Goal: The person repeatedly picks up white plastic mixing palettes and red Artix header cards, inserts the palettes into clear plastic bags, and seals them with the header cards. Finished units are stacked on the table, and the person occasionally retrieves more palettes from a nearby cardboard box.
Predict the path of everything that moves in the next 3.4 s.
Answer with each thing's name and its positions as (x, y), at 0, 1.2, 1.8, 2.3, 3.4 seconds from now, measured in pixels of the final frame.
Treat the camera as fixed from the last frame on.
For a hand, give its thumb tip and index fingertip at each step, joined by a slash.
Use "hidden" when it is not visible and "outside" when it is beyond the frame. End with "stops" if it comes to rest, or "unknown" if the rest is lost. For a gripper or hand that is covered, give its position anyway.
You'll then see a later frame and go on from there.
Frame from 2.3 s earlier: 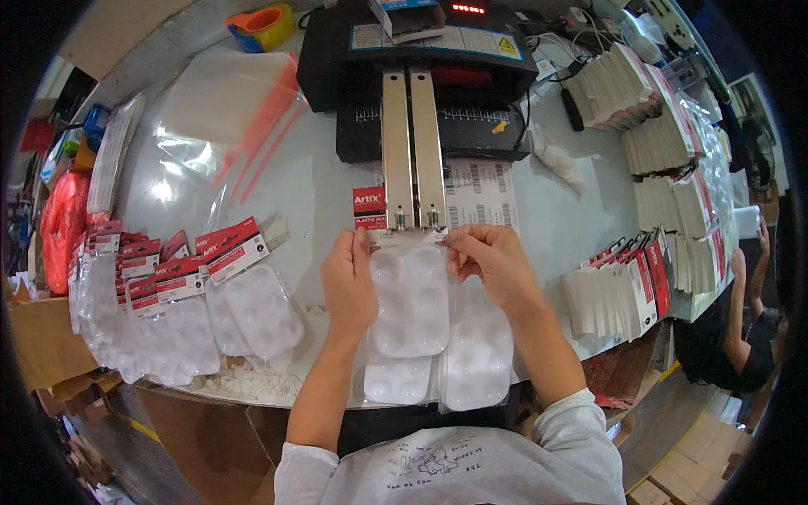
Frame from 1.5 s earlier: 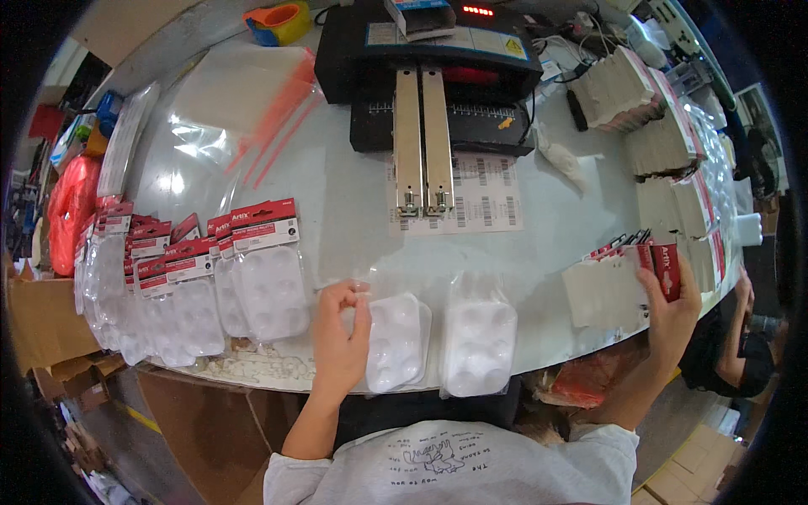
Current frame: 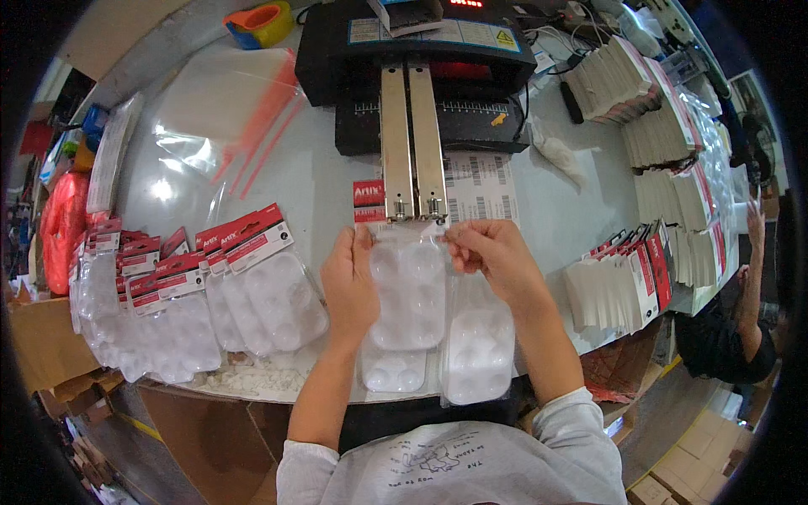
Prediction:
bagged white mixing palette: (408, 295) (287, 301) stops
bagged white mixing palette: (394, 364) (390, 355) (410, 385) (404, 368) (359, 287)
red Artix header card: (394, 205) (268, 232) stops
red Artix header card: (658, 271) (672, 257) (440, 313) (404, 286) (341, 221)
left hand: (360, 233)/(364, 253) (368, 310)/(359, 312) (405, 336)/(401, 341) (355, 310)/(368, 320) (440, 309)/(427, 297)
right hand: (455, 237)/(448, 250) (640, 260)/(656, 240) (433, 333)/(449, 306) (463, 318)/(462, 319) (642, 269)/(663, 238)

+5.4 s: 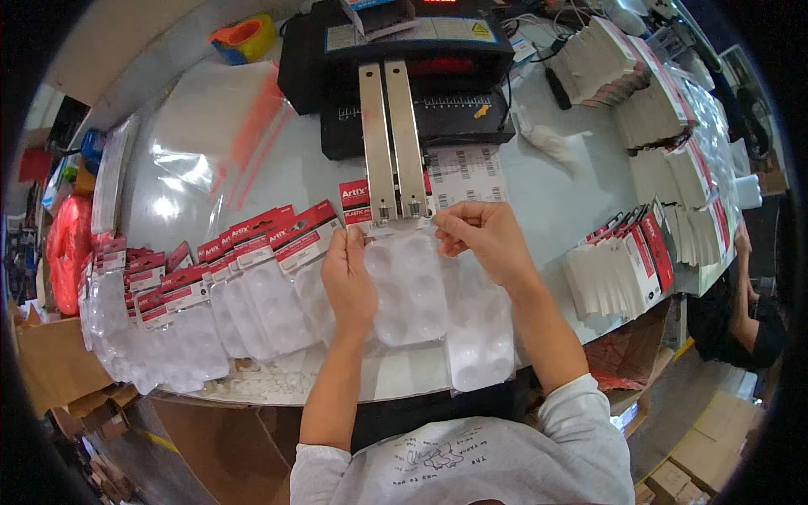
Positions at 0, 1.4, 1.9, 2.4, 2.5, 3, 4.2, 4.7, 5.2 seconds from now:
bagged white mixing palette: (408, 288) (312, 281) stops
bagged white mixing palette: (480, 341) (440, 366) (415, 363) (403, 288) (403, 289) (277, 304) stops
bagged white mixing palette: hidden hidden (477, 334) (477, 334) (477, 334) (480, 332) (408, 353) (406, 323) (403, 310)
red Artix header card: (383, 202) (298, 220) stops
red Artix header card: (656, 250) (455, 300) (409, 285) (383, 205) (383, 205) (244, 241) stops
red Artix header card: hidden hidden hidden hidden (655, 252) (666, 238) (400, 279) (397, 249) (392, 234)
left hand: (353, 233)/(363, 249) (416, 327)/(415, 333) (365, 312)/(377, 320) (351, 230)/(361, 250) (351, 231)/(360, 249) (453, 302)/(440, 298) (359, 309)/(371, 315) (355, 263)/(365, 280) (352, 251)/(365, 267)
right hand: (447, 217)/(442, 221) (459, 316)/(466, 287) (473, 311)/(471, 312) (440, 224)/(436, 231) (453, 225)/(448, 223) (643, 252)/(662, 221) (464, 304)/(460, 306) (450, 263)/(449, 274) (449, 254)/(447, 264)

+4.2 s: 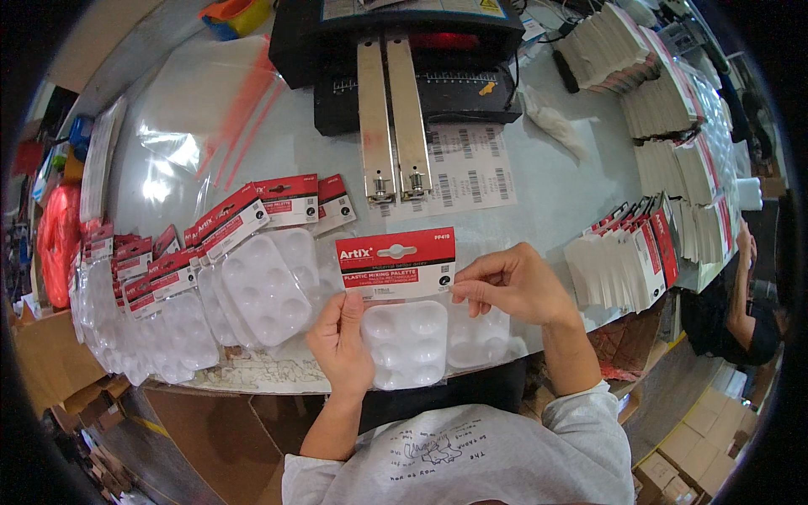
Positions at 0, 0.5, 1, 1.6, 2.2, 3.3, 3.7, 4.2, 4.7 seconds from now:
bagged white mixing palette: (405, 343) (402, 311) (400, 297) (398, 277) (265, 285) stops
bagged white mixing palette: (480, 335) (480, 335) (480, 335) (480, 335) (478, 324) (427, 349) (416, 329) (415, 351) (404, 271)
red Artix header card: (396, 264) (394, 232) (388, 216) (381, 183) (235, 214) stops
red Artix header card: hidden hidden hidden (665, 247) (680, 241) (452, 277) (414, 254) (416, 269) (386, 181)
left hand: (353, 296)/(365, 301) (348, 246)/(359, 265) (346, 233)/(359, 251) (338, 214)/(347, 235) (441, 275)/(425, 269) (413, 302)/(413, 306) (366, 284)/(374, 285) (363, 287)/(370, 295) (349, 211)/(361, 228)
right hand: (465, 292)/(459, 293) (450, 248)/(448, 259) (449, 238)/(447, 249) (461, 210)/(456, 208) (651, 250)/(675, 225) (451, 297)/(464, 270) (472, 285)/(469, 286) (467, 299)/(465, 301) (445, 208)/(438, 213)

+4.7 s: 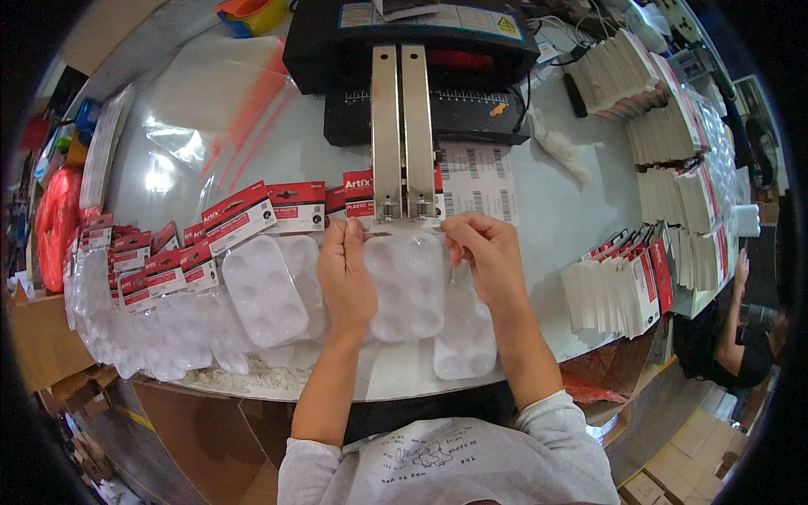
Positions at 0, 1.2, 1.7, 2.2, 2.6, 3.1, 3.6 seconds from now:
bagged white mixing palette: (405, 288) (255, 317) (255, 317) (255, 317) (255, 317) hidden hidden
bagged white mixing palette: (465, 338) (417, 358) (407, 347) (407, 350) (401, 286) (248, 311) (248, 311)
bagged white mixing palette: hidden hidden hidden hidden (428, 327) (428, 327) (438, 362)
red Artix header card: (393, 197) (240, 202) stops
red Artix header card: (660, 275) (456, 283) (426, 277) (402, 268) (389, 199) (258, 241) (258, 241)
red Artix header card: hidden hidden hidden hidden (660, 273) (658, 262) (536, 301)
left hand: (352, 224)/(363, 241) (414, 316)/(411, 313) (381, 303)/(384, 310) (355, 292)/(363, 308) (346, 228)/(355, 246) (273, 276)/(243, 266) (411, 309)/(414, 308)
right hand: (449, 227)/(441, 231) (455, 304)/(467, 287) (462, 290)/(470, 272) (462, 293)/(455, 298) (449, 228)/(439, 234) (637, 274)/(670, 230) (515, 312)/(532, 253)

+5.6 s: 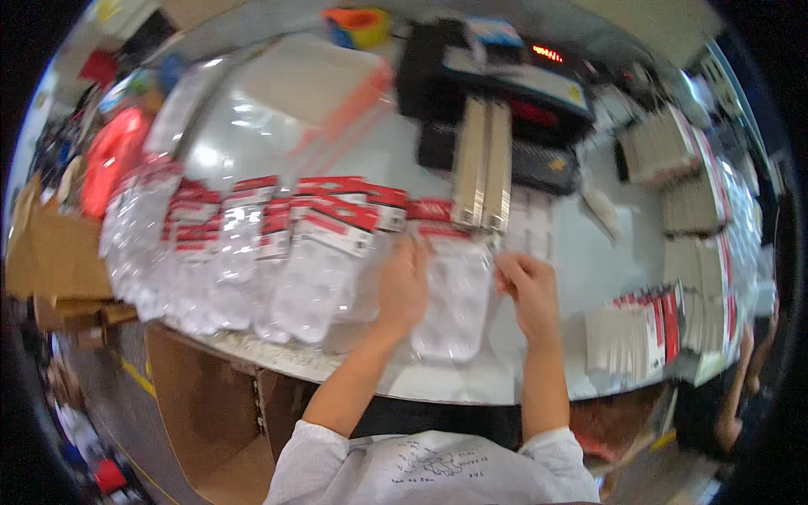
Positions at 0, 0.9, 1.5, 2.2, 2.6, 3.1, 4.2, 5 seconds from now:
bagged white mixing palette: (452, 300) (342, 314) (322, 308) (337, 311) (297, 319) (316, 342) hidden hidden
red Artix header card: (448, 222) (390, 247) (380, 253) (393, 254) (379, 266) (343, 260) hidden hidden
bunch of packaged palettes: hidden (310, 273) (294, 273) (308, 273) (294, 278) (305, 290) (291, 317) (358, 344)
clear bag with red strip: (341, 162) (341, 162) (337, 148) (313, 185) (300, 213) stops
left hand: (418, 247)/(415, 255) (317, 306)/(291, 273) (344, 332)/(321, 288) (352, 334)/(324, 289) (273, 300)/(226, 260) (292, 287)/(245, 257) (266, 327)/(247, 291) (360, 365)/(352, 311)
right hand: (499, 265)/(493, 271) (379, 340)/(405, 271) (305, 184)/(284, 168) (362, 161)/(328, 159) (441, 302)/(478, 274) (349, 299)/(417, 249) (376, 301)/(431, 249) (392, 376)/(416, 311)

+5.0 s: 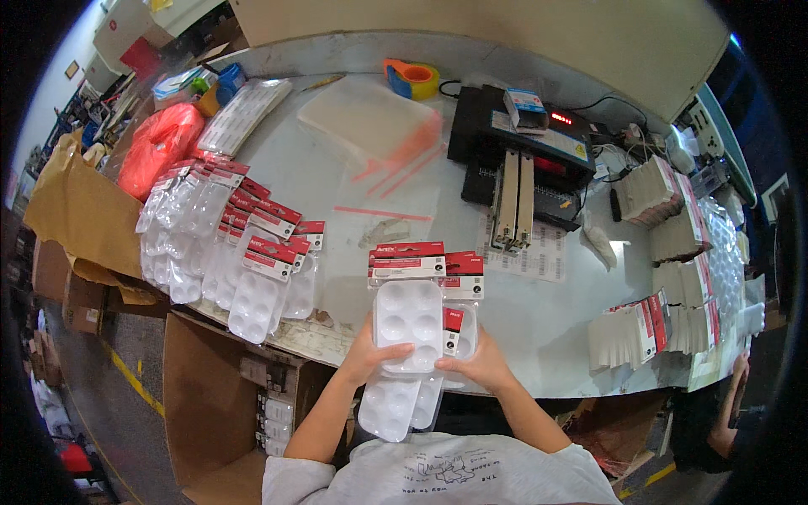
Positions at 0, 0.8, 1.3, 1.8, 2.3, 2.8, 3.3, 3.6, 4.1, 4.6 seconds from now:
bunch of packaged palettes: (417, 328) (414, 307) (231, 230) (279, 230) hidden hidden hidden hidden hidden hidden
left hand: (412, 351)/(401, 312) (421, 351)/(406, 297) (231, 247)/(226, 199) (267, 259)/(242, 195) (382, 290)/(385, 245) (491, 328)/(519, 298) outside outside outside outside
right hand: (436, 365)/(453, 316) (438, 360)/(444, 310) (262, 259)/(276, 237) (270, 273)/(284, 250) (489, 411)/(503, 396) outside outside outside outside outside

